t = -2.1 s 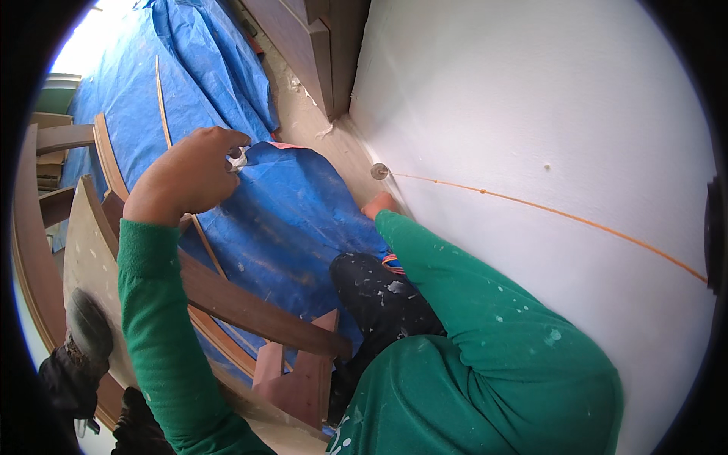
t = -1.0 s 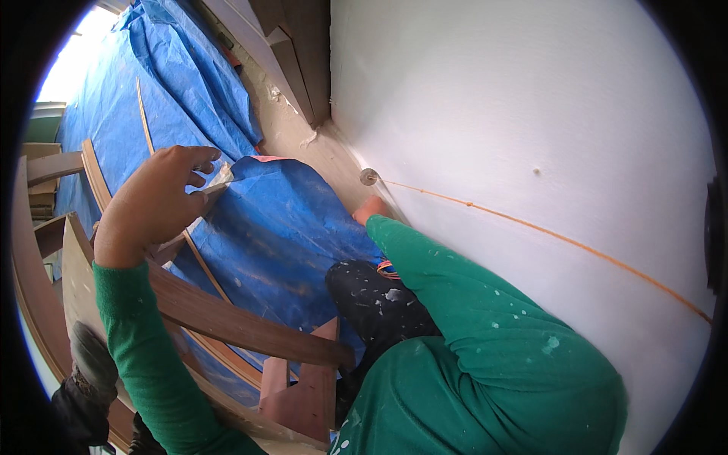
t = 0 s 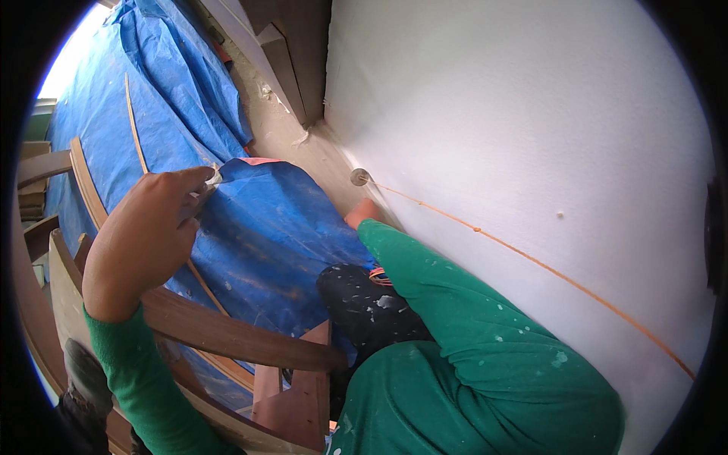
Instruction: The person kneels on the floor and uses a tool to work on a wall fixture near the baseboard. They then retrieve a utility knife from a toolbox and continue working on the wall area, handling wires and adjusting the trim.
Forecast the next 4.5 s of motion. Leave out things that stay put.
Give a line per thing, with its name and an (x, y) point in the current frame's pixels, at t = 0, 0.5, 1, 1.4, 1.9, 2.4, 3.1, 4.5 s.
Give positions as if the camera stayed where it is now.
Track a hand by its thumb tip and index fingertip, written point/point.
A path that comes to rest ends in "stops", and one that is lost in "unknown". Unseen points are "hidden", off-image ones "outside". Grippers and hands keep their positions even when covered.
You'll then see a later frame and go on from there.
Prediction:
left hand: (184, 213)/(208, 171) (196, 205)/(201, 158) (231, 196)/(238, 141) (204, 187)/(222, 145) (200, 183)/(224, 147) (204, 182)/(228, 153) (205, 188)/(231, 152) (204, 178)/(231, 152)
right hand: (347, 218)/(360, 210) (351, 214)/(365, 208) (350, 214)/(363, 208) (350, 213)/(363, 207) (350, 214)/(364, 207) (343, 202)/(358, 181) (334, 192)/(358, 166) (328, 206)/(339, 179)

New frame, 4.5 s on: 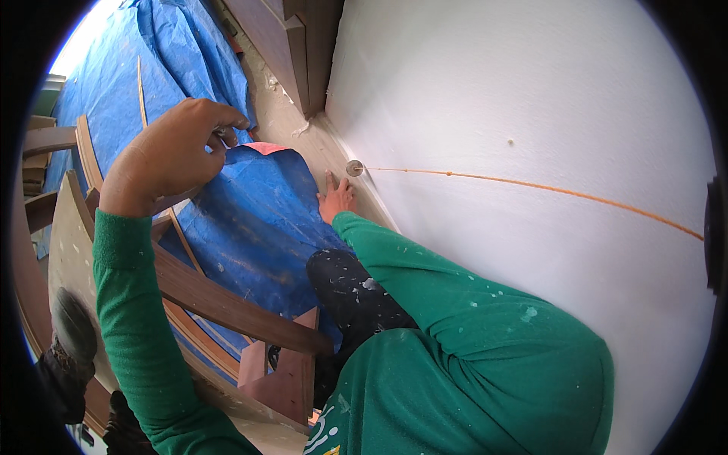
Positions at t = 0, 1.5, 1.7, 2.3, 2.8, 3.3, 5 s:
left hand: (211, 144)/(237, 125) (206, 155)/(236, 128) (205, 156)/(235, 128) (211, 153)/(237, 127) (214, 155)/(236, 128) (212, 157)/(235, 129) (217, 162)/(235, 132)

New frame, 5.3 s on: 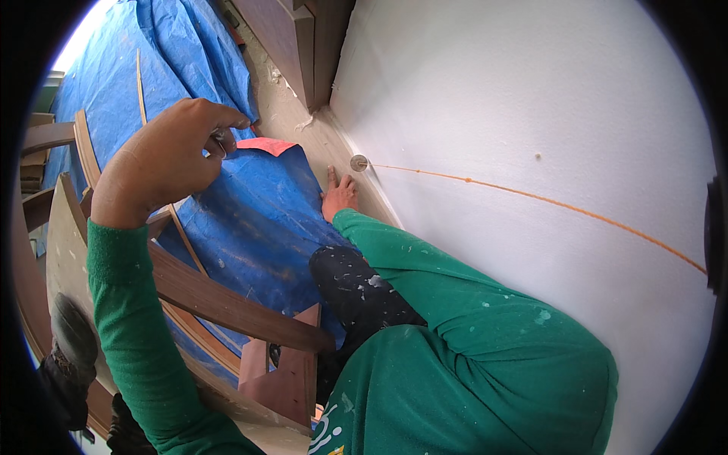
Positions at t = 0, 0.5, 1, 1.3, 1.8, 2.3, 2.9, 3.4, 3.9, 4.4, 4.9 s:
left hand: (219, 156)/(239, 123) (216, 156)/(235, 124) (216, 156)/(233, 124) (214, 153)/(235, 123) (210, 154)/(234, 122) (206, 155)/(232, 122) (206, 149)/(232, 120) (200, 149)/(226, 118) (203, 147)/(225, 121) (201, 145)/(223, 121) (232, 118)/(237, 90)

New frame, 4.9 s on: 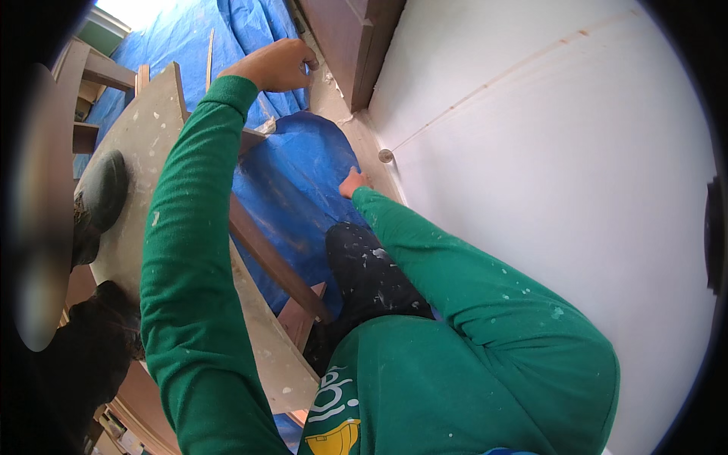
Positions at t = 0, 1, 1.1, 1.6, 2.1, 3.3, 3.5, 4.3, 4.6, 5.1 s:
left hand: (305, 78)/(311, 64) (215, 454)/outside outside outside outside (218, 450)/(199, 446) (216, 449)/(195, 441) outside/(371, 449) (471, 448)/(466, 433) (551, 371)/(547, 365)
right hand: (346, 187)/(356, 167) (284, 225)/(276, 197) (266, 255)/(259, 213) (246, 290)/(246, 232) (262, 255)/(273, 190) outside/(291, 443) outside outside outside (519, 449)/(514, 447)

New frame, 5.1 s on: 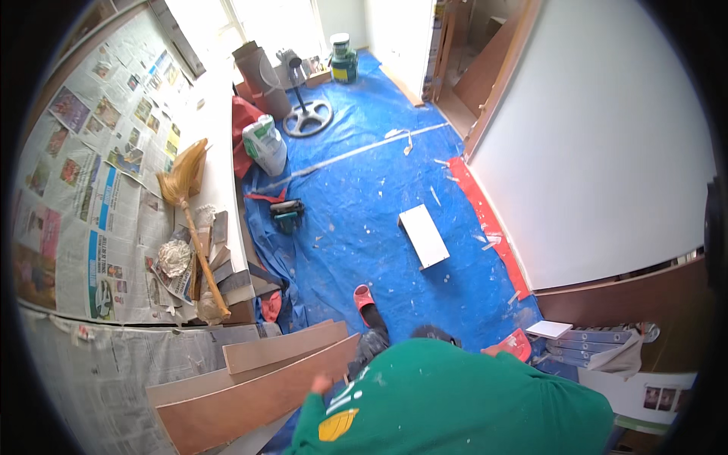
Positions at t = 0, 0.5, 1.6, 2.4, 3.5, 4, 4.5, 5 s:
left hand: (333, 377)/(333, 374) (305, 200)/(311, 194) (331, 72)/(339, 69) (342, 27)/(344, 26) (299, 58)/(293, 62) (290, 63)/(283, 66) stops
right hand: (484, 337)/(485, 337) (471, 264)/(471, 267) (440, 120)/(440, 123) (383, 38)/(385, 41) (338, 44)/(337, 42) (340, 43)/(339, 41) (326, 50)/(324, 50) (324, 82)/(325, 83)

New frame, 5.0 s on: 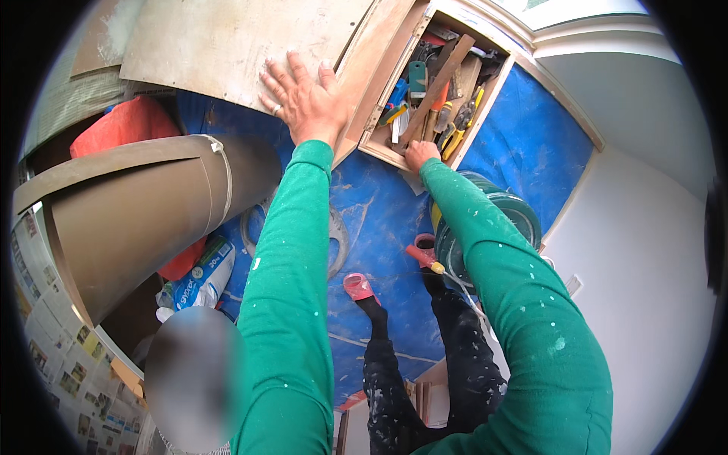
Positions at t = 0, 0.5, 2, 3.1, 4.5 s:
brown wooden ink-line reel: (407, 149) (417, 152) (442, 401) outside (192, 438)
left hand: (329, 64)/(290, 51) (333, 64)/(293, 49) (444, 433)/(423, 414) outside (304, 431)/(302, 429)
right hand: (412, 153)/(414, 154) (427, 155)/(425, 148) (448, 391)/(460, 386) outside (191, 438)/(189, 435)

